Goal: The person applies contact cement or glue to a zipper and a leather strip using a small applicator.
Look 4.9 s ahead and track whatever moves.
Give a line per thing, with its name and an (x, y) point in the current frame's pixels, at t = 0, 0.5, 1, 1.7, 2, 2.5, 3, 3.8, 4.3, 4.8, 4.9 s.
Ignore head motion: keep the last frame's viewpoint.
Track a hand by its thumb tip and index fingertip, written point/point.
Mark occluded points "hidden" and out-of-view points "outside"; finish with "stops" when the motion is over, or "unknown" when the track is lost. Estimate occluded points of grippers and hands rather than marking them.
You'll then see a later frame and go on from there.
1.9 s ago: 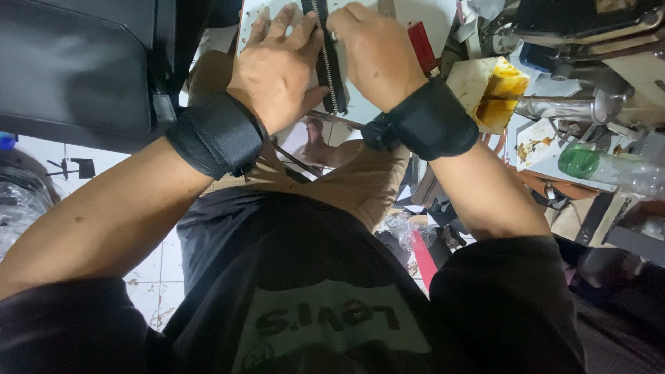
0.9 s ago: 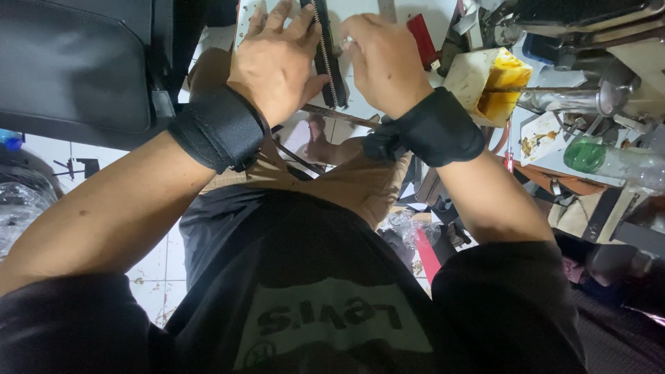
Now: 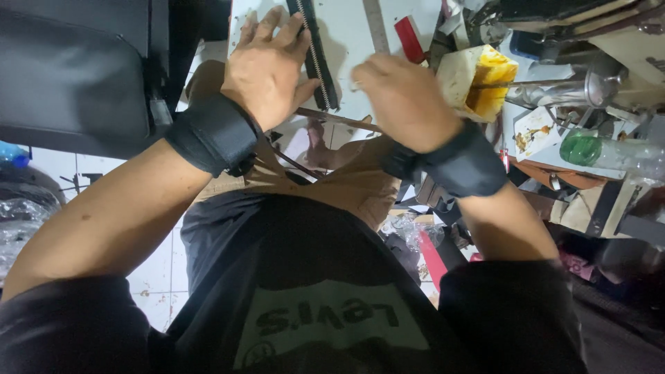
small white glue applicator: (355, 85) (509, 86) (502, 85) (343, 45) (339, 44) (337, 50) (333, 81) (336, 46) (342, 67) (348, 87) (349, 91)
right hand: (375, 87)/(363, 81) (520, 86)/(516, 77) (513, 82)/(508, 74) (351, 44)/(345, 36) (345, 40)/(338, 34) (343, 48)/(334, 41) (344, 82)/(333, 75) (340, 48)/(334, 37) (344, 88)/(332, 78) (354, 111)/(342, 104) (353, 93)/(345, 87)

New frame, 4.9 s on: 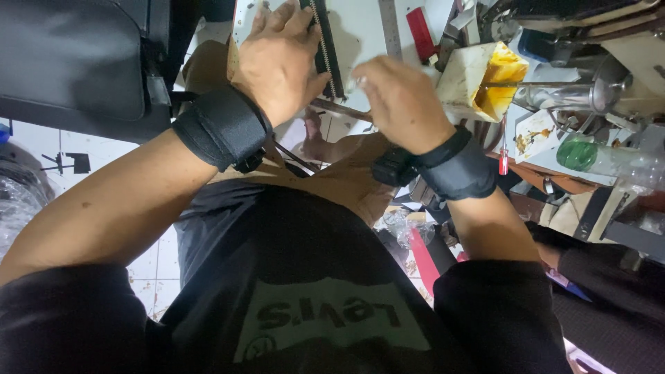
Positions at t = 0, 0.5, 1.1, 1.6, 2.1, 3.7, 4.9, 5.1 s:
black zipper strip with metal teeth: (321, 29) (321, 29) (321, 29) (321, 29) (321, 29) outside outside (340, 1)
small white glue applicator: (359, 81) (334, 18) hidden hidden (407, 94) (426, 85) (384, 113) (338, 78)
left hand: (319, 74)/(315, 27) (320, 78)/(314, 28) (319, 77)/(315, 25) (320, 76)/(316, 24) (319, 78)/(314, 19) outside outside unknown
right hand: (364, 83)/(356, 76) (340, 17)/(334, 9) (355, 76)/(340, 66) (350, 124)/(338, 105) (421, 100)/(411, 87) (435, 91)/(436, 76) (403, 101)/(395, 94) (356, 74)/(348, 67)

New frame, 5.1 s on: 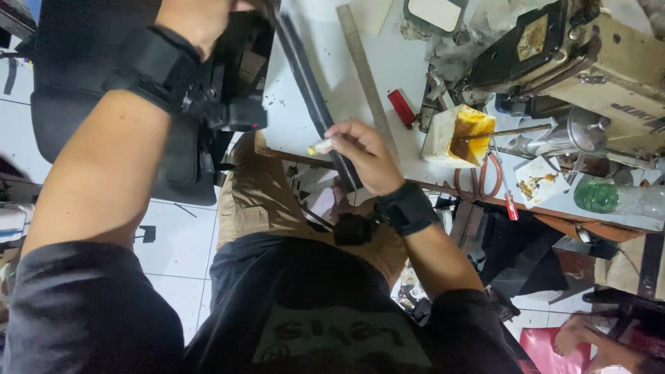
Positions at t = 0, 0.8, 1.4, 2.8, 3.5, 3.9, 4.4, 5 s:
small white glue applicator: (323, 146) (310, 142) (420, 161) (458, 134) (329, 24) (313, 23) (308, 23) (306, 26)
right hand: (336, 142)/(330, 138) (322, 138)/(314, 133) (434, 168)/(433, 157) (471, 128)/(461, 123) (338, 18)/(331, 12) (318, 13)/(313, 12) (313, 14)/(310, 14) (313, 14)/(314, 19)

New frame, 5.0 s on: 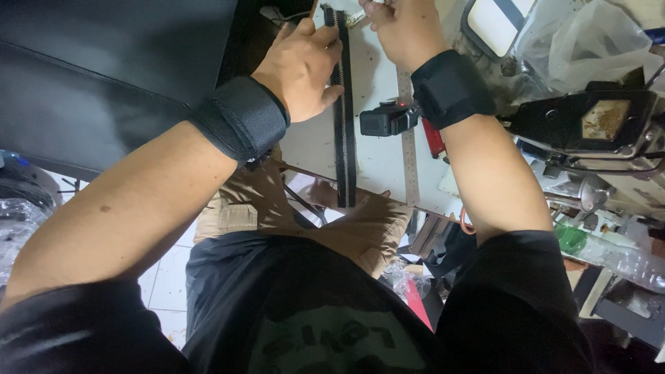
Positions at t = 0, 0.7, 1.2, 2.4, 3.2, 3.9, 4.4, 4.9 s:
small white glue applicator: (357, 16) (355, 23) (358, 38) (363, 52) (355, 49) (348, 46) (359, 94) (520, 173)
left hand: (333, 86)/(332, 48) (331, 87)/(333, 43) (330, 83)/(330, 41) (329, 77)/(329, 44) (330, 70)/(325, 46) (329, 74)/(329, 42) (333, 71)/(330, 44) (344, 84)/(345, 37)
right hand: (370, 4)/(368, 10) (361, 13)/(362, 16) (369, 30)/(362, 27) (366, 53)/(361, 51) (368, 88)/(355, 82) (359, 38)/(354, 35) (373, 92)/(367, 89) (530, 175)/(529, 166)

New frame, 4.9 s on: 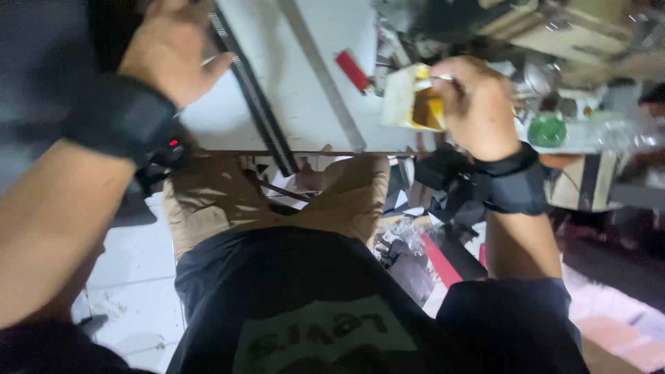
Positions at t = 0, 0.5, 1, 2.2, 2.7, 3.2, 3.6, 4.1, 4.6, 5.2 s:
small white glue applicator: (430, 81) (424, 83) (423, 97) (236, 25) (239, 43) (233, 27) (236, 50) (227, 28) (233, 35) (241, 44)
left hand: (231, 58)/(208, 8) (238, 85)/(211, 24) (238, 89)/(212, 33) (235, 90)/(210, 42) (234, 86)/(210, 41) (234, 86)/(209, 40) (230, 84)/(208, 44) (231, 86)/(207, 40) stops
right hand: (440, 80)/(436, 71) (434, 79)/(428, 75) (433, 91)/(426, 88) (240, 15)/(236, 14) (246, 29)/(240, 29) (237, 16)/(237, 17) (244, 42)/(233, 43) (229, 21)/(227, 24) (238, 40)/(222, 40) (244, 38)/(240, 33)

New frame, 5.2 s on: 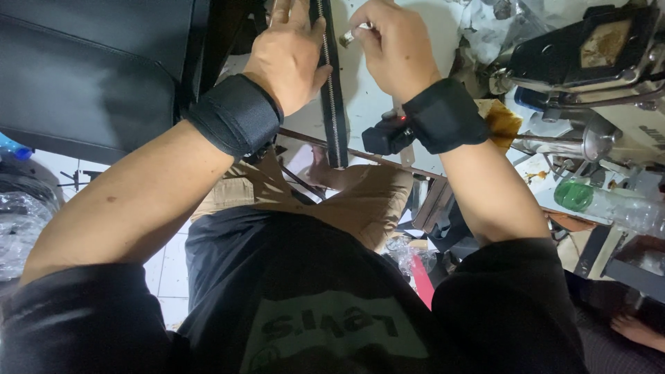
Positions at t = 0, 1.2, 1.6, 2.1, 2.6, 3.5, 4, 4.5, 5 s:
small white glue applicator: (353, 34) (514, 113) (509, 132) (505, 140) (451, 117) (351, 34) (355, 49) (353, 51) hidden
left hand: (322, 66)/(316, 17) (331, 72)/outside (339, 96)/(337, 39) (337, 96)/(332, 38) (330, 95)/(325, 40) (326, 97)/(328, 53) stops
right hand: (358, 30)/(357, 24) (507, 117)/(506, 109) (519, 130)/(517, 124) (519, 136)/(511, 132) (466, 116)/(460, 108) (361, 28)/(356, 25) (359, 47)/(355, 43) (357, 47)/(351, 44) (361, 73)/(346, 63)

